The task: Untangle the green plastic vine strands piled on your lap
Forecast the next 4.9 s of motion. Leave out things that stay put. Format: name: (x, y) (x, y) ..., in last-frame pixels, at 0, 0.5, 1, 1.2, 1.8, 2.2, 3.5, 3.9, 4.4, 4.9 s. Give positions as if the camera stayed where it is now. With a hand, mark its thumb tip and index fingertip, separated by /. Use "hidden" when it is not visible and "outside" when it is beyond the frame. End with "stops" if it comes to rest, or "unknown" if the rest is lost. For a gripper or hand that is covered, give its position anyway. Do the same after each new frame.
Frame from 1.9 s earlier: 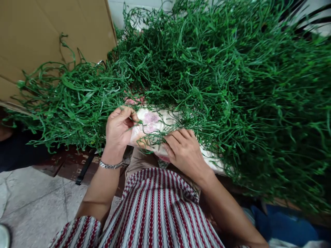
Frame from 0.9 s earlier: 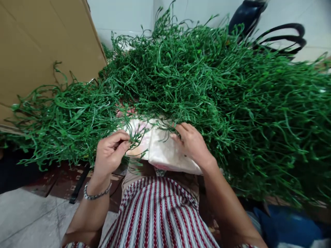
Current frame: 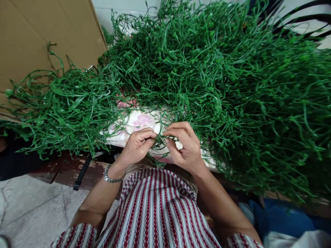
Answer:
green plastic vine strand: (159, 143) (159, 140) (159, 149) (159, 147) (156, 146) (156, 148) (158, 141) (156, 142) (157, 142) (159, 144)
left hand: (155, 139)/(157, 144) (154, 138)/(160, 141) (158, 143)/(158, 145) (158, 143)/(156, 148) (156, 145)/(155, 147) (155, 144)/(153, 151) (155, 139)/(151, 146) (155, 137)/(152, 145) (155, 139)/(152, 147) (158, 137)/(152, 144)
right hand: (169, 139)/(165, 135) (162, 137)/(163, 138) (164, 143)/(162, 144) (168, 142)/(167, 133) (162, 141)/(159, 139) (160, 146)/(157, 141) (162, 140)/(160, 142) (161, 142)/(158, 144) (162, 146)/(160, 144) (163, 141)/(161, 142)

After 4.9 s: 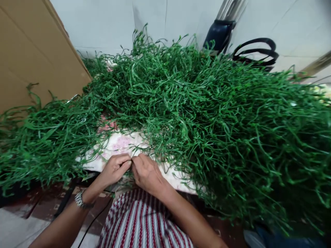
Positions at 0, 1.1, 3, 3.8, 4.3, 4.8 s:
green plastic vine strand: (131, 167) (124, 179) (136, 168) (130, 176) (120, 192) (128, 181)
left hand: (131, 160)/(125, 168) (126, 169)/(126, 176) (130, 163)/(130, 164) (130, 171)/(129, 176) (124, 184)/(116, 189) (126, 174)/(120, 183)
right hand: (136, 164)/(134, 165) (131, 166)/(132, 168) (157, 170)/(149, 157) (132, 173)/(134, 172) (125, 183)/(127, 187) (126, 181)/(135, 180)

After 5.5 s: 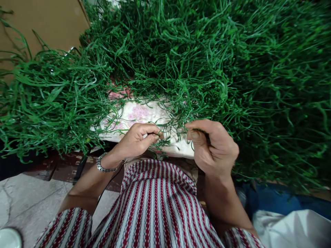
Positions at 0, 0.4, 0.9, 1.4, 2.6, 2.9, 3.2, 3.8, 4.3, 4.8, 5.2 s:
green plastic vine strand: (161, 143) (159, 145) (158, 144) (158, 134) (155, 133) (155, 135) (155, 143) (158, 134) (162, 135) (160, 124) (157, 135)
left hand: (159, 135)/(162, 141) (160, 134)/(163, 137) (161, 132)/(157, 133) (155, 115)/(149, 117) (148, 131)/(148, 134) (152, 135)/(147, 138) (150, 141)/(142, 144) (153, 125)/(153, 130) (163, 127)/(154, 131) (160, 112)/(147, 118) (159, 127)/(150, 131)
right hand: (189, 134)/(184, 129) (158, 140)/(159, 139) (159, 142)/(158, 143) (194, 137)/(188, 139) (159, 133)/(154, 129) (159, 135)/(157, 138) (156, 142)/(161, 149) (159, 126)/(163, 133) (165, 116)/(169, 126) (156, 118)/(158, 117) (159, 129)/(163, 134)

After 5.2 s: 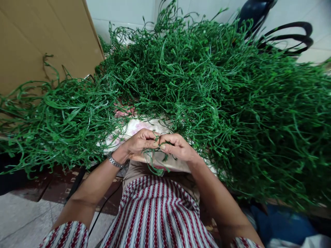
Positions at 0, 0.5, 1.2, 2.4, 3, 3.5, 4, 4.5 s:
green plastic vine strand: (159, 152) (160, 144) (159, 143) (159, 155) (163, 147) (161, 146) (156, 155) (163, 137)
left hand: (161, 145)/(153, 148) (159, 132)/(152, 138) (158, 127)/(151, 135) (159, 147)/(152, 150) (160, 139)/(153, 143) (163, 135)/(151, 141) (156, 140)/(149, 147) (163, 129)/(154, 138)
right hand: (161, 147)/(164, 151) (168, 132)/(166, 137) (158, 137)/(156, 138) (162, 145)/(164, 150) (171, 133)/(171, 140) (158, 138)/(160, 140) (164, 152)/(165, 155) (159, 138)/(160, 137)

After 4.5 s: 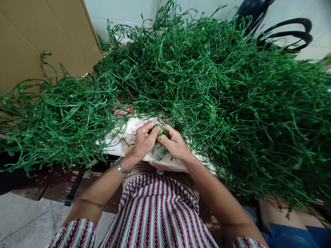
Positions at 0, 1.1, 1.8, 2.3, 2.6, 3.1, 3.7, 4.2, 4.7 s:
green plastic vine strand: (161, 135) (161, 144) hidden hidden hidden hidden hidden hidden hidden
green plastic vine strand: hidden hidden (168, 144) (168, 144) (168, 144) (166, 148) (157, 130) (152, 137) (175, 148)
left hand: (162, 126)/(153, 135) (155, 118)/(151, 127) (93, 103)/(79, 111) unknown
right hand: (158, 135)/(159, 135) (154, 147)/(157, 152) unknown

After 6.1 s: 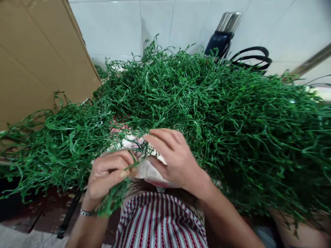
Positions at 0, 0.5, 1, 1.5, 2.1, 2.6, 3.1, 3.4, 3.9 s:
green plastic vine strand: hidden hidden (166, 145) (164, 153) (166, 158) (159, 155) (158, 152) (160, 157) (159, 160)
right hand: (157, 151)/(150, 138) (177, 139)/(168, 133) (173, 140)/(172, 141) (182, 145)/(172, 147) (178, 148)/(171, 151) (171, 155)/(166, 155) (174, 150)/(169, 152) (175, 151)/(168, 152) (168, 155)/(163, 157)

